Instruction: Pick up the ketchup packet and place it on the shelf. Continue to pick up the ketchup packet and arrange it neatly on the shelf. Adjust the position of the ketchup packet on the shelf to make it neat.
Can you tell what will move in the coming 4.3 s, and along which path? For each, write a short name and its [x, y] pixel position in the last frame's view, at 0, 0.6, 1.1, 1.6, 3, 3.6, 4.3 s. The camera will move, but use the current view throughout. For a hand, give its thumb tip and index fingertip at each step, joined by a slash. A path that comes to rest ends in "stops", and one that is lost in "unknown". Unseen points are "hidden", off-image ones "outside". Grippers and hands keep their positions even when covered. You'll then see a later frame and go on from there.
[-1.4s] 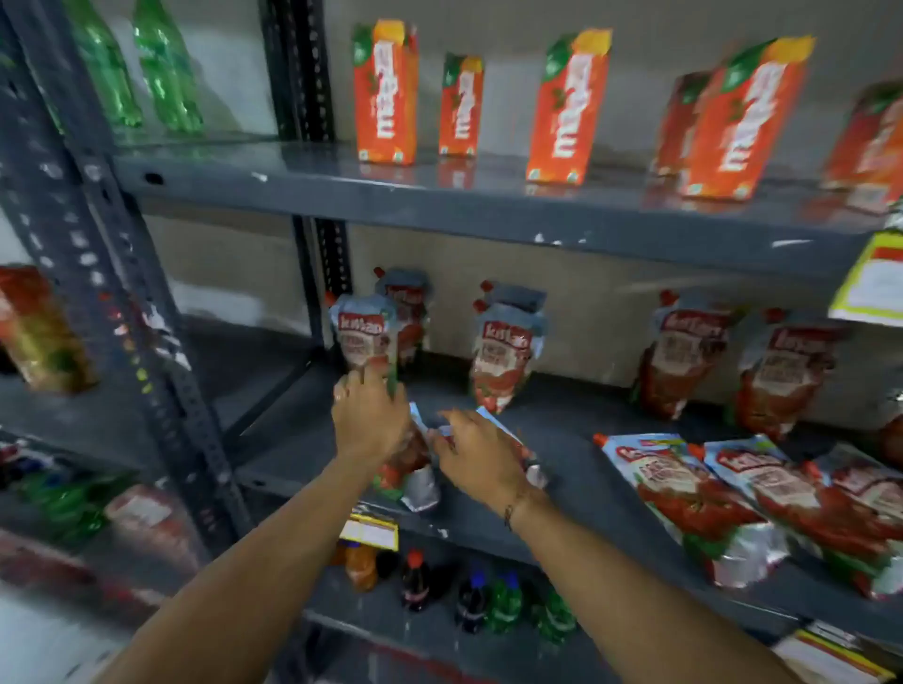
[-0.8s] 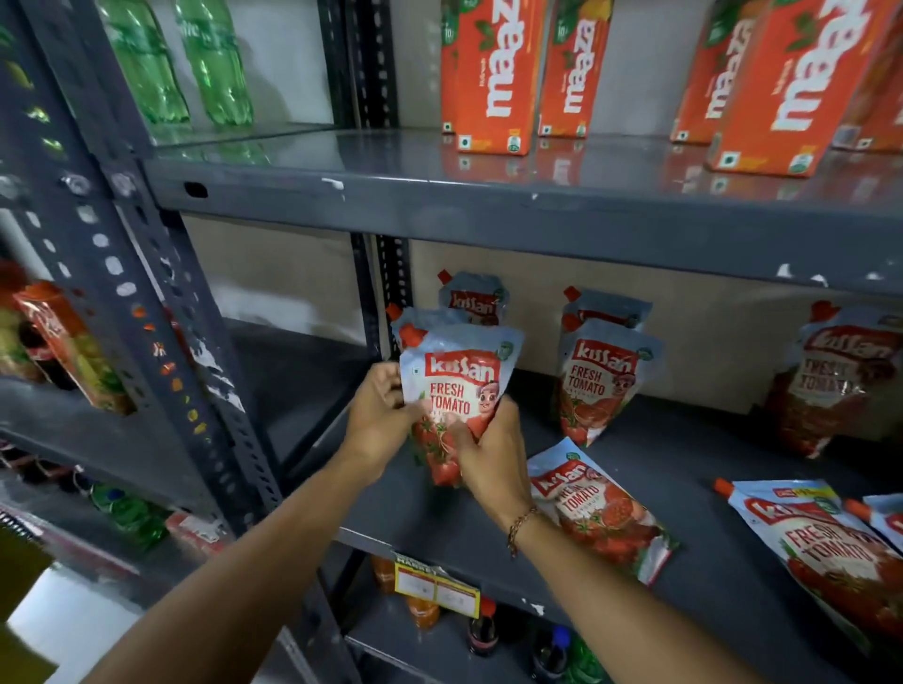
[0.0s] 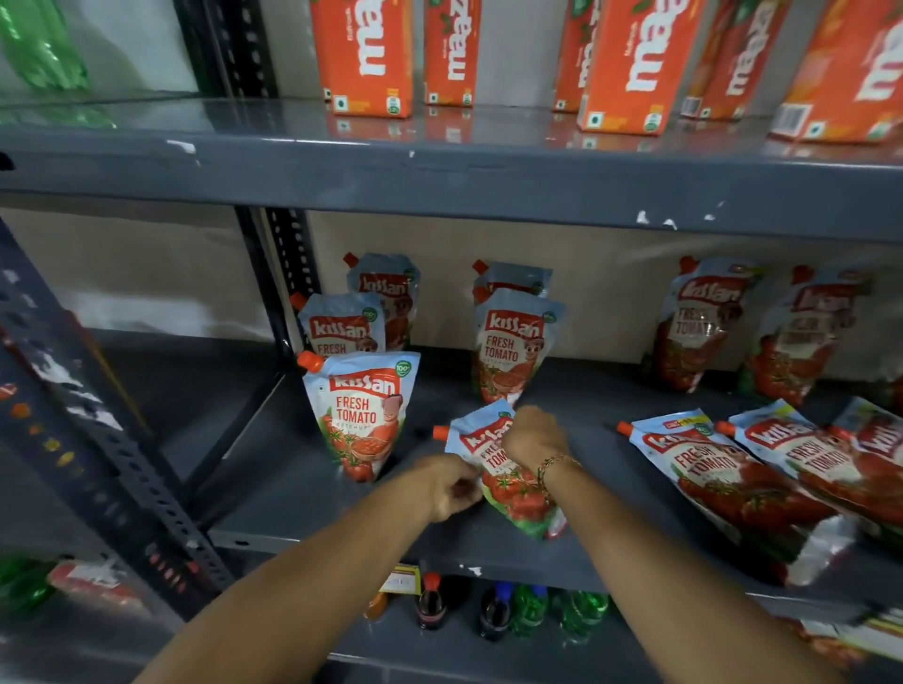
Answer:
small Kissan ketchup pouch: [504, 470] [515, 410] stops
large Kissan ketchup pouch: [727, 487] [727, 487] [708, 483] [710, 419] [773, 422] stops
large Kissan ketchup pouch: [878, 437] [878, 437] [878, 437] [878, 437] outside outside outside
left hand: [484, 474]/[485, 468] [564, 465]/[576, 477] [708, 486]/[694, 474] [680, 432]/[664, 431] [888, 481]/[858, 487] outside outside
right hand: [511, 428]/[516, 424] [581, 418]/[588, 380] [750, 449]/[754, 462] [750, 436]/[764, 446] outside outside outside

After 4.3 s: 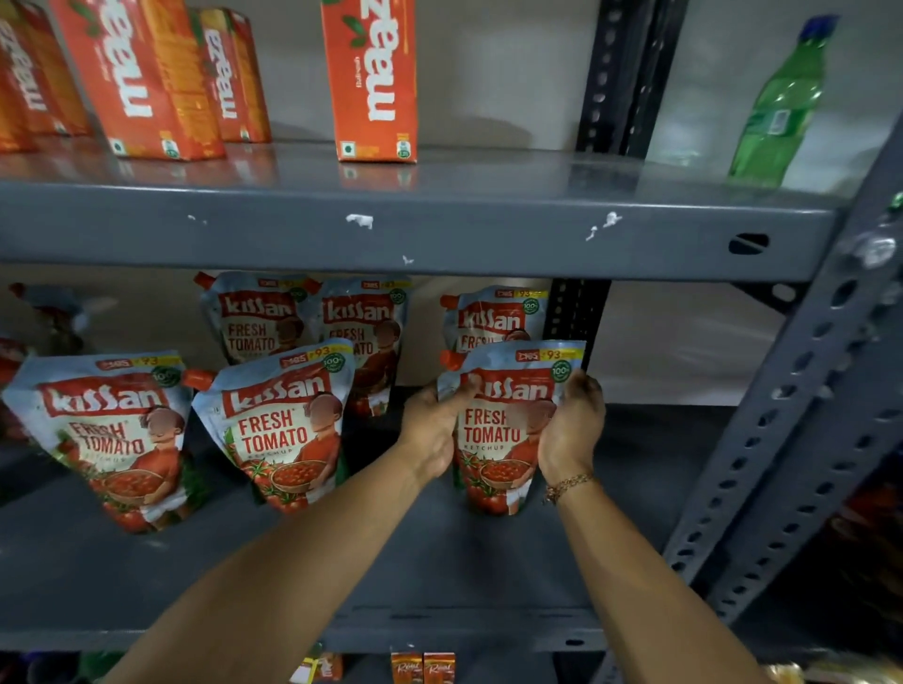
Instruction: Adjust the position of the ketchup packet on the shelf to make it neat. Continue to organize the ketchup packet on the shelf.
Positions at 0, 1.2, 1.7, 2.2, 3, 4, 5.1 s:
large Kissan ketchup pouch: [110, 440] [110, 440] [110, 440] [118, 436] [206, 444] stops
large Kissan ketchup pouch: [279, 426] [346, 426] [366, 431] [366, 431] [366, 431] [366, 431] hidden
left hand: [481, 382]/[482, 380] [298, 377]/[296, 398] [195, 435]/[226, 432] [55, 383]/[57, 421] [57, 400]/[95, 407] outside outside
right hand: [573, 372]/[557, 367] [401, 377]/[385, 375] [402, 450]/[390, 473] [193, 392]/[163, 392] [254, 446]/[227, 478] outside outside

